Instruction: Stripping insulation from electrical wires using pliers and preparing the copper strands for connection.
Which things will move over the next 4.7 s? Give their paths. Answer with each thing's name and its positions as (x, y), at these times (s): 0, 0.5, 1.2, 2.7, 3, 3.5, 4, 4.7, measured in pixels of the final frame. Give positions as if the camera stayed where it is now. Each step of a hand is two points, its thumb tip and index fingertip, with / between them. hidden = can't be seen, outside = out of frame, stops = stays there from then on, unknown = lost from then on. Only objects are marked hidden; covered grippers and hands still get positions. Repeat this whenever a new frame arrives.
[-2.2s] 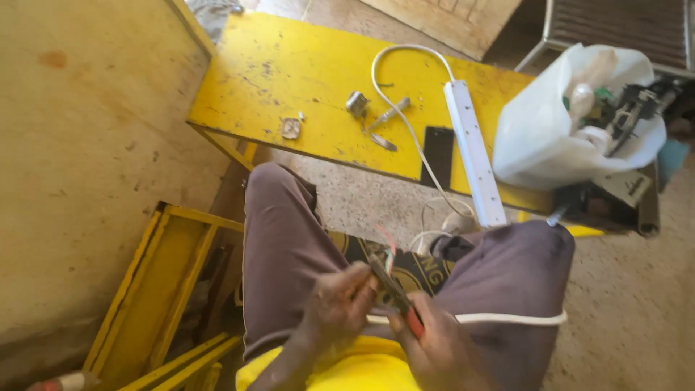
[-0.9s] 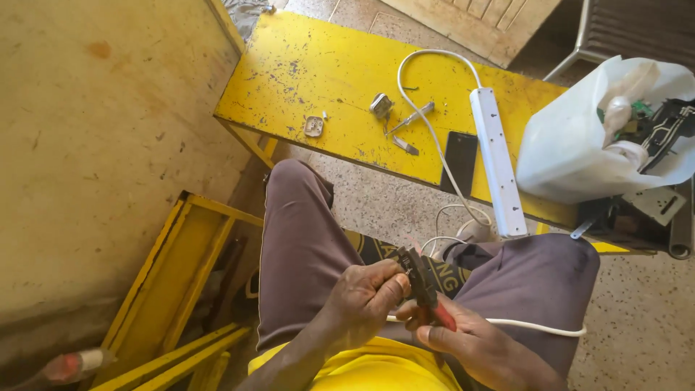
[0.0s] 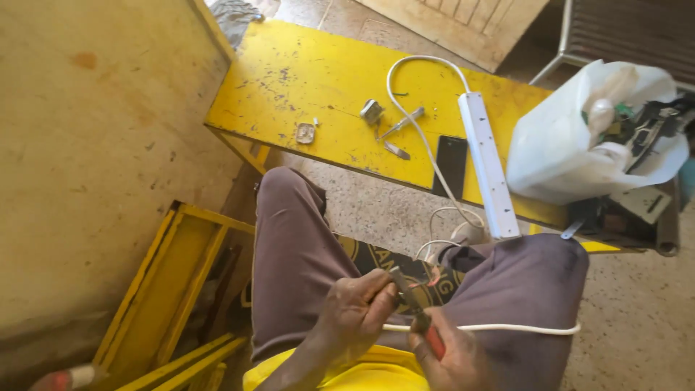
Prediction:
red-handled pliers: (418, 312) (467, 262) (405, 212) (356, 146) stops
white cable with stripped wire ends: (478, 327) (438, 326) (421, 304) (457, 309) (469, 313) stops
left hand: (391, 289)/(385, 301) (372, 278)/(365, 295) (315, 245)/(331, 249) (348, 248)/(346, 247) (365, 251)/(365, 250) (308, 220)/(318, 207) (378, 239)/(376, 221) (357, 226)/(357, 233)
right hand: (405, 330)/(409, 321) (436, 266)/(430, 260) (397, 226)/(395, 230) (374, 250)/(369, 248) (379, 251)/(372, 239) (384, 243)/(383, 241) (372, 251)/(379, 254) (394, 238)/(384, 245)

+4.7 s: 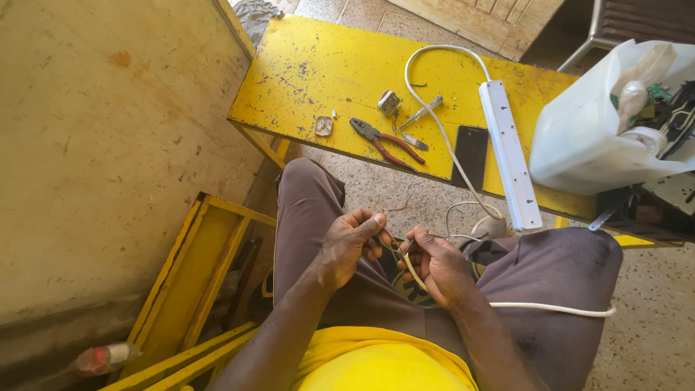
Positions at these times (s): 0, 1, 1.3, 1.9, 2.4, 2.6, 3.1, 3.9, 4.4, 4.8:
white cable with stripped wire ends: (497, 304) (493, 305) (493, 306) (490, 308) (487, 306) (490, 308) (498, 305) (482, 283) (482, 284) (495, 300)
left hand: (382, 216)/(382, 222) (377, 228)/(379, 219) (392, 236)/(393, 241) (377, 233)/(386, 234) (375, 227)/(378, 228) (374, 227)/(375, 231) (367, 224)/(371, 229) (368, 245)/(374, 248) (372, 258)/(381, 251) (399, 259)/(408, 240)
right hand: (419, 229)/(409, 235) (402, 251)/(406, 242) (404, 259)/(405, 251) (405, 261)/(406, 258) (405, 256)/(408, 252) (406, 256)/(406, 251) (433, 245)/(419, 238) (417, 262)/(423, 263) (422, 267)/(433, 267) (430, 255)/(436, 251)

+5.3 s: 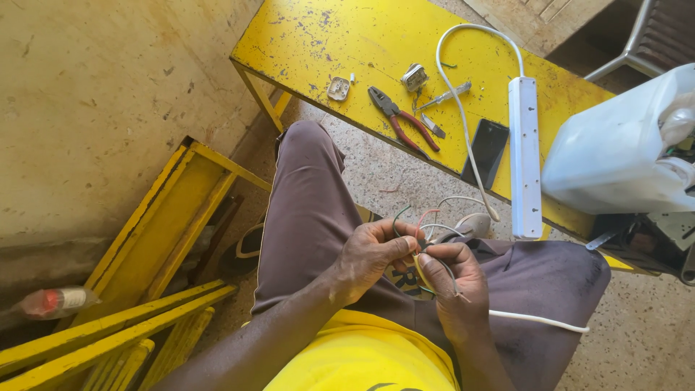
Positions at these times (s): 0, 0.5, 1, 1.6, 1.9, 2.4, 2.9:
left hand: (416, 239)/(420, 239) (410, 239)/(408, 237) (400, 233)/(407, 238) (409, 244)/(413, 251) (409, 247)/(412, 254) (406, 249)/(416, 255) (405, 238)/(402, 239)
right hand: (424, 261)/(430, 254) (415, 265)/(419, 257) (406, 268)/(407, 261) (439, 245)/(429, 236) (439, 248)/(430, 238) (444, 245)/(432, 239) (421, 266)/(407, 255)

